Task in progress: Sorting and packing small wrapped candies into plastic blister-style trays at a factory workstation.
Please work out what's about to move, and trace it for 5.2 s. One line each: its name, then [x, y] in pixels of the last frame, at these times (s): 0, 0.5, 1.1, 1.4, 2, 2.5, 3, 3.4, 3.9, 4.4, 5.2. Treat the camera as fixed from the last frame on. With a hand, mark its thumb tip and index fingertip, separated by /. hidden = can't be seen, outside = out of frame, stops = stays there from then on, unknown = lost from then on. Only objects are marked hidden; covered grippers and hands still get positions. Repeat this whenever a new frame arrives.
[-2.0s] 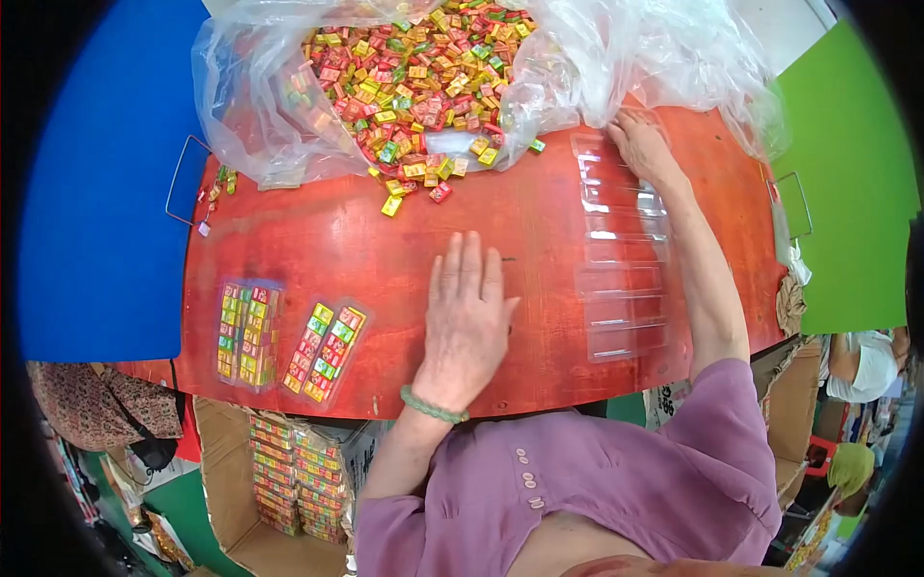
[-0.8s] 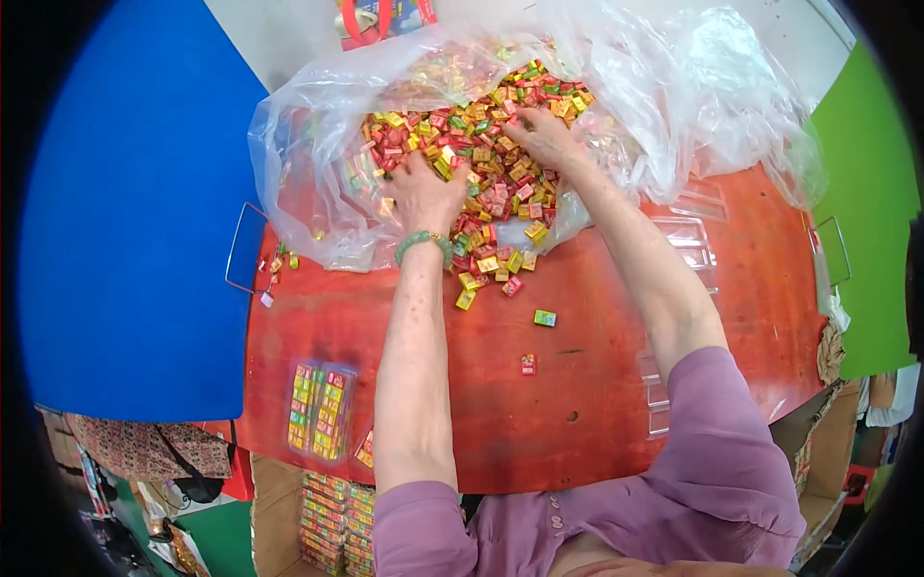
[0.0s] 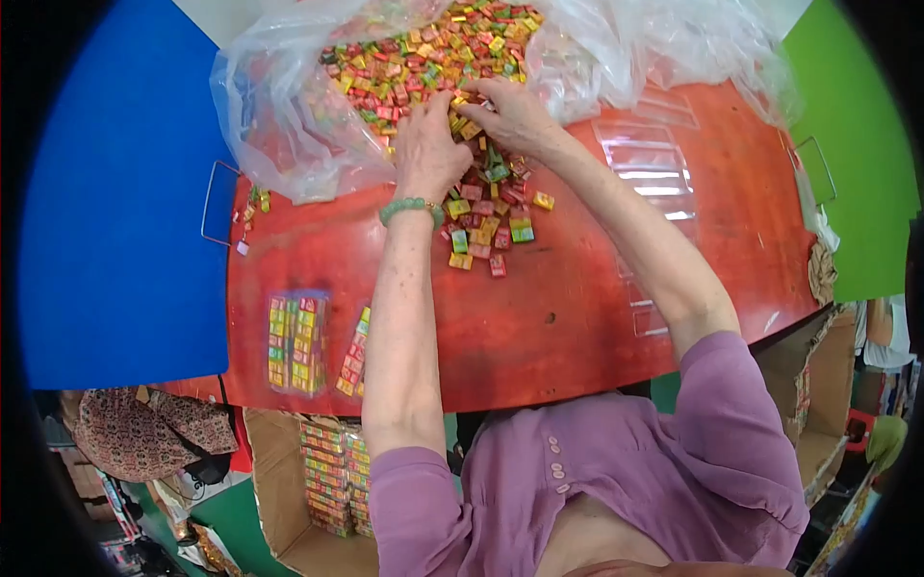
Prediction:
candy-filled blister tray: [384, 358] [384, 358] [384, 358] [371, 380] [359, 373] [364, 351] stops
heap of loose wrapped candies: [474, 151] [490, 191] [486, 232] [491, 248] [492, 255] [502, 247] stops
left hand: [452, 143]/[446, 92] [485, 212]/[480, 164] [481, 312]/[496, 261] [425, 331]/[421, 292] [393, 311]/[370, 273] [494, 327]/[473, 281] [505, 344]/[505, 328] [512, 354]/[509, 325] [513, 358]/[506, 327] [531, 363]/[513, 331] [507, 365]/[507, 340]
right hand: [457, 107]/[462, 90] [491, 179]/[493, 152] [515, 260]/[514, 208] [482, 300]/[474, 258] [513, 304]/[502, 272] [581, 285]/[579, 261] [572, 333]/[570, 313] [570, 337]/[571, 316] [549, 324]/[545, 303] [554, 354]/[551, 330] [540, 348]/[534, 315]

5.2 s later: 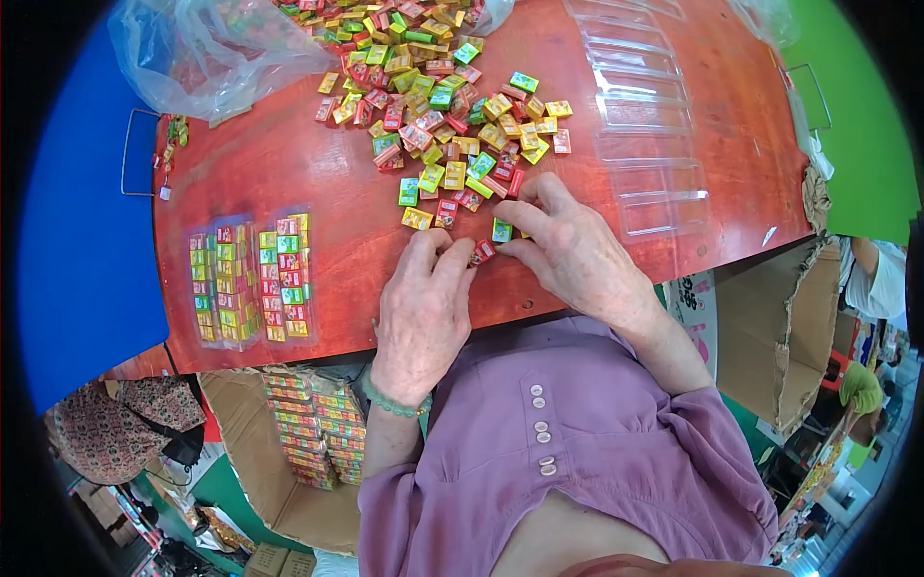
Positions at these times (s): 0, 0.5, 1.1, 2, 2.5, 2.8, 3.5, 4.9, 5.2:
row of wrapped candies: [487, 250] [507, 251] [508, 255] [512, 255] [512, 255] [509, 255] [502, 263] [519, 272] [642, 229]
left hand: [469, 274]/[466, 243] [496, 280]/[488, 255] [499, 279]/[489, 239] [507, 272]/[501, 228] [503, 276]/[502, 227] [501, 282]/[492, 234] [493, 285]/[482, 245] [507, 286]/[514, 251] [626, 244]/[634, 210]
right hand: [508, 250]/[498, 210] [527, 266]/[518, 233] [531, 225]/[529, 187] [546, 224]/[527, 195] [539, 228]/[515, 198] [555, 233]/[548, 208] [497, 232]/[497, 199] [542, 290]/[546, 261] [656, 246]/[661, 216]

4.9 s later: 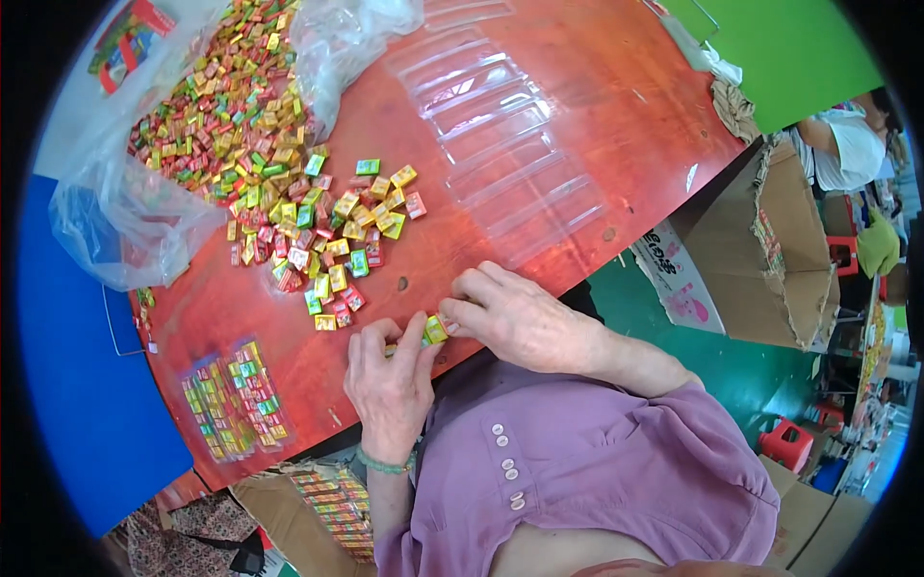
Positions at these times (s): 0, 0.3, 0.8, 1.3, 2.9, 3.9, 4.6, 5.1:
clear plastic blister tray: [546, 225] [546, 225] [546, 225] [541, 223] [329, 398] [266, 388] [282, 390] [287, 397]
row of wrapped candies: [432, 330] [531, 244] [540, 224] [537, 226] [338, 391] [271, 384] [288, 385] [293, 393]
left hand: [431, 345]/[419, 314] [520, 266]/[511, 232] [540, 249]/[519, 207] [526, 288]/[508, 240] [369, 411]/[317, 401] [310, 407]/[264, 407] [327, 410]/[278, 408] [332, 420]/[283, 412]
right hand: [458, 339]/[450, 312] [549, 254]/[542, 223] [566, 227]/[553, 197] [570, 267]/[561, 202] [375, 340]/[345, 310] [256, 340]/[255, 321] [277, 346]/[277, 322] [286, 353]/[288, 330]

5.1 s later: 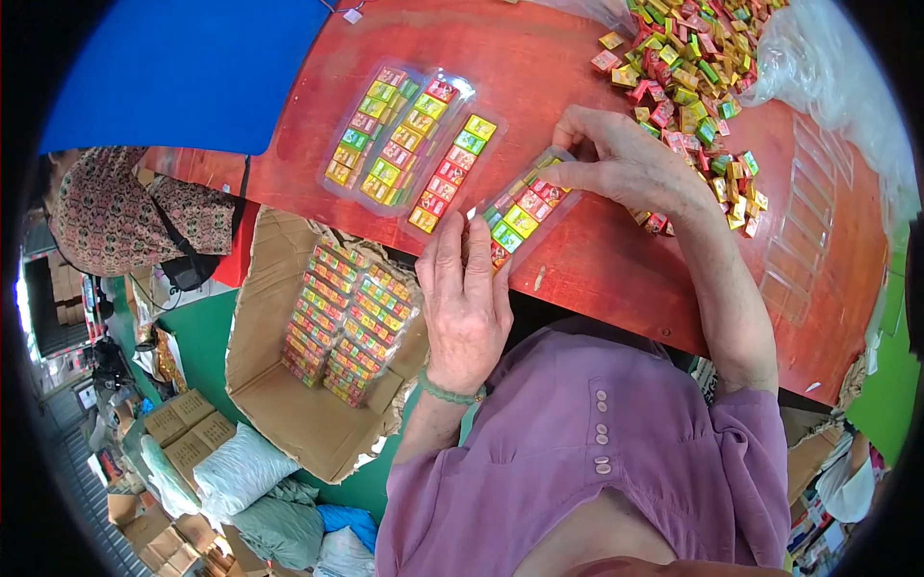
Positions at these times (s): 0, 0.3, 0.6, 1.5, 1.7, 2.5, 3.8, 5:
clear plastic blister tray: [521, 215] [522, 221] [520, 220] [462, 188] [452, 175] [447, 180] [458, 165] [458, 165]
candy-filled blister tray: [510, 206] [511, 210] [512, 211] [453, 179] [450, 169] [453, 175] hidden hidden
row of wrapped candies: [521, 215] [522, 221] [520, 220] [462, 188] [452, 175] [447, 180] [458, 165] [458, 165]
heap of loose wrapped candies: [700, 151] [700, 151] [700, 151] [700, 151] [700, 151] [700, 151] [684, 143] [678, 167]
left hand: [499, 266]/[478, 215] [493, 266]/[475, 214] [492, 264]/[470, 215] [457, 243]/[416, 208] [447, 237]/[420, 209] [456, 235]/[399, 204] [606, 227]/[623, 183] [567, 224]/[578, 199]
right hand: [547, 177]/[564, 162] [551, 184]/[571, 169] [540, 181]/[552, 177] [471, 135]/[477, 134] [456, 127]/[466, 128] [467, 118]/[498, 115] [706, 205]/[706, 170] [684, 306]/[697, 280]

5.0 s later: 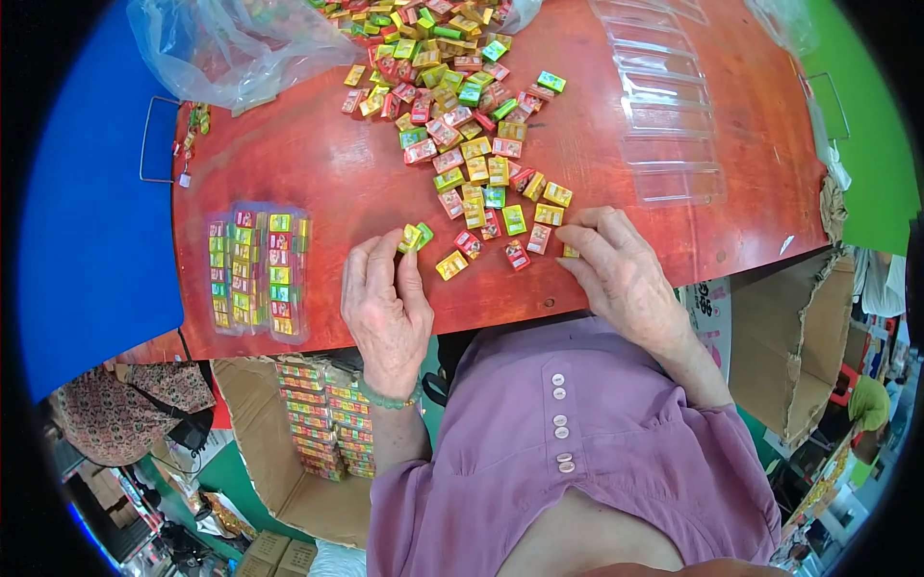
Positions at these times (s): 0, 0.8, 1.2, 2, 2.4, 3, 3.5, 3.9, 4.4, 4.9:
row of wrapped candies: [411, 238] [427, 273] [451, 265] [488, 286] [489, 275] [474, 248] [443, 260] [406, 226] [420, 224] [491, 275]
left hand: [406, 259]/[399, 233] [437, 284]/[418, 250] [456, 277]/[441, 247] [487, 311]/[477, 274] [482, 293]/[471, 263] [481, 255]/[454, 221] [444, 271]/[427, 244] [417, 246]/[388, 205] [435, 237]/[412, 198] [480, 294]/[475, 253]
right hand: [568, 262]/[564, 231] [543, 262]/[539, 230] [528, 278]/[521, 236] [521, 284]/[515, 253] [518, 286]/[510, 254] [523, 280]/[523, 241] [527, 282]/[526, 246] [526, 282]/[524, 249] [525, 283]/[522, 248] [537, 283]/[536, 249]

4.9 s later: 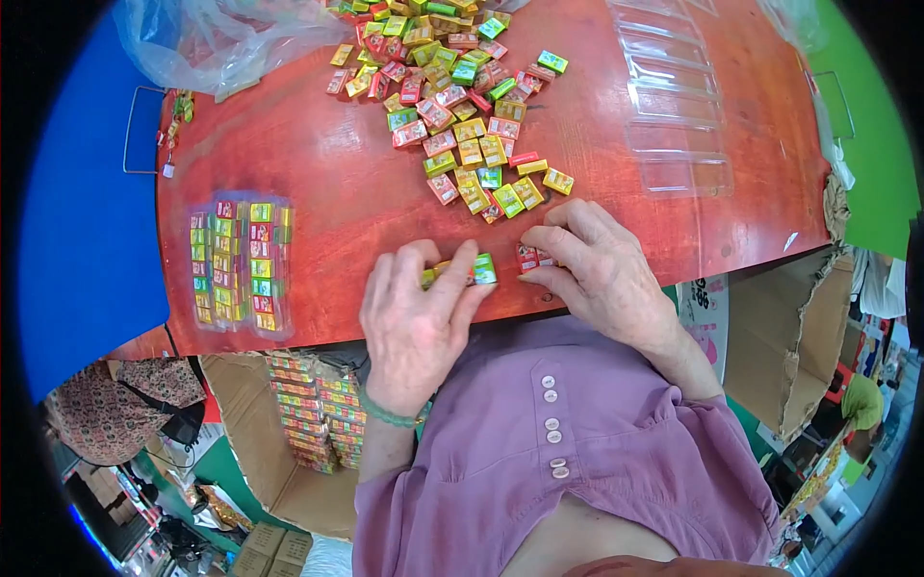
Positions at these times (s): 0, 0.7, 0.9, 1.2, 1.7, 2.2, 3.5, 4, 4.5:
clear plastic blister tray: [686, 176] [686, 176] [686, 176] [686, 176] [686, 176] [686, 176] [674, 186] [673, 197] [601, 270]
row of wrapped candies: [484, 268] [507, 266] [505, 264] [490, 271] [659, 198] [672, 174] [669, 186] [672, 197] [603, 263]
left hand: [473, 289]/[467, 245] [488, 297]/[486, 234] [473, 294]/[473, 235] [468, 295]/[471, 258] [634, 215]/[642, 181] [651, 193]/[658, 152] [642, 257]/[643, 175] [643, 266]/[651, 189] [570, 308]/[580, 256]
right hand: [533, 277]/[532, 241] [534, 290]/[525, 241] [522, 285]/[518, 240] [515, 285]/[515, 250] [665, 220]/[677, 186] [679, 197]/[689, 154] [676, 240]/[697, 179] [682, 244]/[695, 188] [620, 299]/[628, 248]

